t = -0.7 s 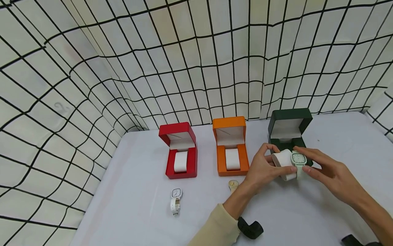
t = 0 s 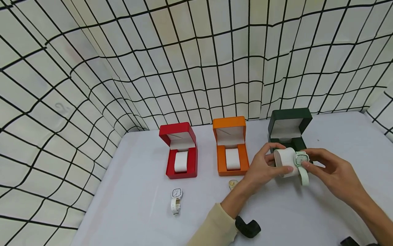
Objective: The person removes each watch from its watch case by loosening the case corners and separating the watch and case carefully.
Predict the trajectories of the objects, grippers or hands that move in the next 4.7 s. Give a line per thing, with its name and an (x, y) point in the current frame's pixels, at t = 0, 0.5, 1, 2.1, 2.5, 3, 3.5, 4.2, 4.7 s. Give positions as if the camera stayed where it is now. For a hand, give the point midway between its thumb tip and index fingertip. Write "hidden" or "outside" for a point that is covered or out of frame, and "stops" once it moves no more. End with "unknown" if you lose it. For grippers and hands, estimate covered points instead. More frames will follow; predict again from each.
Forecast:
pale green wristwatch: (303, 165) (306, 165) (306, 170) (305, 189) (306, 192) stops
white watch cushion: (286, 163) (288, 161) (285, 156) (284, 155) (286, 155) (287, 156) (290, 156) (294, 154) (293, 149)
left hand: (280, 158) (279, 156) (273, 149) (271, 148) (272, 149) (274, 150) (276, 150) (279, 149) (279, 147)
right hand: (293, 158) (297, 158) (298, 163) (295, 178) (294, 180) (294, 183) (301, 171) (296, 158) (293, 154)

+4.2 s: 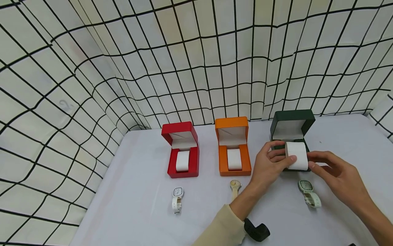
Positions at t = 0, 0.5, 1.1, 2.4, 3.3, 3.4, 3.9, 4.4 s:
right hand: (298, 159) (295, 156) (296, 154) (294, 151) (292, 152) stops

